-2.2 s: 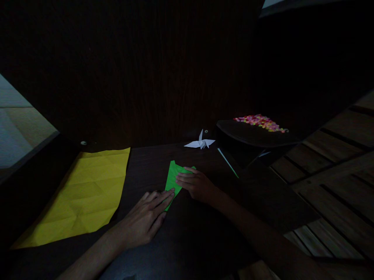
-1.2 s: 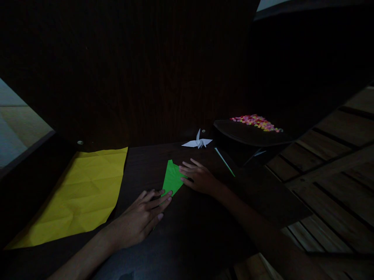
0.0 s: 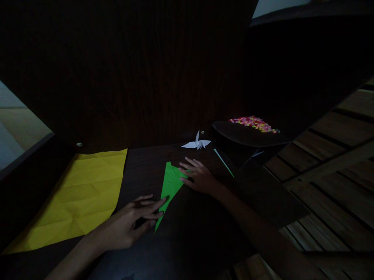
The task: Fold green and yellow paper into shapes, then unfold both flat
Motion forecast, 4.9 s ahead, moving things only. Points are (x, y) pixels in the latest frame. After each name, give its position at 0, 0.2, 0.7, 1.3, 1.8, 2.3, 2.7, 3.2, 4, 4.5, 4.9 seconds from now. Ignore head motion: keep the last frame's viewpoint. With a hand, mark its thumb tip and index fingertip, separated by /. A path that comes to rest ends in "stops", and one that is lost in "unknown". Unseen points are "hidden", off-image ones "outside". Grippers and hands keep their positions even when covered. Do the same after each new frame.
green folded paper airplane: (169, 186) (170, 186) (170, 186) (170, 185) (171, 183) (175, 180) (174, 183) (174, 184) (170, 196) stops
left hand: (152, 221)/(169, 206) (158, 213)/(166, 186) (160, 214)/(169, 186) (156, 227)/(168, 187) (159, 211)/(166, 187) (147, 201)/(156, 193) (143, 199)/(155, 194) (144, 199)/(159, 188) (156, 212)/(169, 196) (166, 214)/(172, 195) (168, 220)/(170, 195)
right hand: (182, 180)/(178, 171) (182, 180)/(177, 170) (181, 180)/(177, 170) (182, 179)/(176, 170) (187, 166)/(181, 161) (197, 157)/(185, 161) (185, 183)/(180, 171) (183, 187)/(183, 186) (176, 200)/(169, 196) (177, 199)/(176, 198) (185, 197)/(190, 200)

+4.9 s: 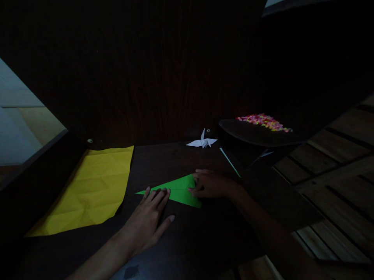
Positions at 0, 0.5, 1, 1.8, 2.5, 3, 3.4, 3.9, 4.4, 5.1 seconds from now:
green folded paper airplane: (176, 191) (178, 189) (171, 182) (167, 179) (164, 180) (173, 187) (175, 191) (175, 190) (174, 184) (168, 184)
left hand: (172, 216)/(174, 192) (167, 204)/(171, 191) (158, 200)/(165, 190) (153, 199)/(168, 192) (155, 186)/(160, 183) (164, 194)/(169, 190) (171, 204)/(176, 193) (173, 211)/(176, 196) (170, 207)/(170, 201) (169, 208)/(156, 210)
right hand: (190, 194)/(194, 198) (200, 191)/(194, 191) (197, 182)/(193, 182) (194, 179)/(194, 182) (182, 201)/(176, 190) (173, 183)/(177, 187) (175, 180)/(177, 184) (180, 173)/(180, 169) (180, 175)/(179, 177) (171, 197)/(170, 189)

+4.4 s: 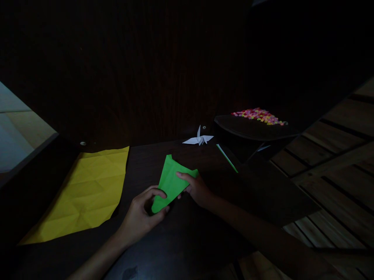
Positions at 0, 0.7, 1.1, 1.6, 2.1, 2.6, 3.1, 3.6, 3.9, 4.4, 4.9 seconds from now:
green folded paper airplane: (171, 183) (165, 184) (166, 188) (168, 187) (172, 176) (173, 175) (174, 175) stops
left hand: (167, 206)/(167, 201) (166, 208)/(153, 210) (170, 212)/(164, 217) (170, 207)/(170, 207) (167, 199)/(164, 198) (168, 199)/(168, 199) (170, 199)/(166, 200) (168, 196)/(168, 189) (169, 197)/(172, 204) (170, 197)/(173, 206) (172, 202)/(175, 209)
right hand: (176, 174)/(175, 176) (167, 197)/(167, 188) (165, 199)/(167, 193) (166, 190)/(172, 192) (169, 182)/(174, 189) (169, 183)/(173, 188) (169, 182)/(173, 190) (170, 179)/(174, 189) (169, 180)/(174, 188) (169, 182)/(174, 189) (172, 179)/(176, 186)

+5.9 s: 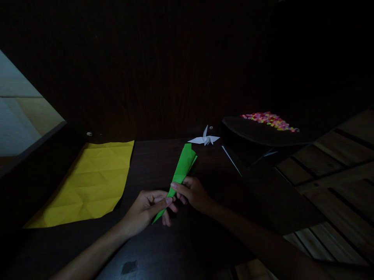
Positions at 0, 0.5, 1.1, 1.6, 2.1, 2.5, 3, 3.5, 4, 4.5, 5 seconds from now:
green folded paper airplane: (181, 173) (184, 169) (185, 169) (185, 167) (185, 167) (186, 168) (180, 174) (180, 175) (177, 179) (177, 181) (177, 184)
left hand: (176, 200)/(177, 209) (175, 199)/(179, 206) (174, 197)/(178, 203) (171, 196)/(177, 201) (176, 201)/(174, 207) (172, 198)/(172, 206) (176, 199)/(177, 209) (175, 199)/(176, 212) (174, 201)/(176, 211) (176, 201)/(177, 208) (175, 203)/(175, 215)
right hand: (171, 184)/(176, 195) (175, 178)/(180, 190) (176, 176)/(182, 190) (176, 174)/(182, 189) (176, 174)/(182, 188) (177, 174)/(182, 191) (171, 185)/(176, 201) (177, 175)/(175, 196) (175, 178)/(179, 202) (175, 179)/(179, 202) (179, 173)/(182, 198)

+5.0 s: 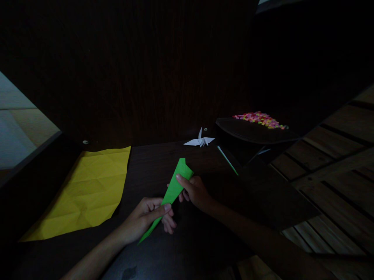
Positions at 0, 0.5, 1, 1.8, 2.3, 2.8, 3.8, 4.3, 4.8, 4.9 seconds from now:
green folded paper airplane: (174, 187) (174, 189) (169, 195) (177, 187) (180, 181) (183, 176) (176, 179) (176, 183) stops
left hand: (173, 206)/(173, 217) (173, 209)/(172, 221) (175, 206)/(175, 212) (175, 209)/(176, 214) (175, 208)/(175, 215) (174, 205)/(176, 208) (172, 200)/(172, 209) (173, 205)/(172, 217) (176, 205)/(176, 211) (176, 205)/(176, 212)
right hand: (176, 175)/(180, 200) (187, 166)/(188, 192) (180, 174)/(183, 200) (183, 167)/(189, 191) (185, 162)/(191, 185) (189, 158)/(194, 178) (171, 179)/(179, 198) (173, 182)/(183, 198) (165, 196)/(174, 218) (164, 197)/(173, 217)

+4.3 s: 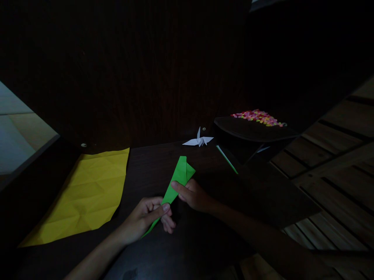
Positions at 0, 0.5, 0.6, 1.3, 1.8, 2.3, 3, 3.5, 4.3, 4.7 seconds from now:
green folded paper airplane: (175, 184) (173, 186) (173, 186) (171, 190) (170, 184) (166, 179) (167, 179) (173, 181) (169, 191) (161, 181)
left hand: (172, 206)/(172, 218) (175, 206)/(175, 212) (175, 205)/(175, 213) (174, 210)/(173, 218) (171, 202)/(173, 204) (171, 199)/(168, 198) (172, 203)/(169, 190) (166, 195)/(170, 195) (170, 204)/(173, 204) (164, 194)/(166, 192)
right hand: (171, 183)/(182, 198) (164, 197)/(173, 219) (163, 198)/(172, 218) (178, 171)/(190, 194) (185, 163)/(186, 182) (175, 174)/(176, 185) (168, 187)/(172, 194) (166, 189)/(173, 193) (170, 182)/(174, 188) (165, 196)/(172, 197)

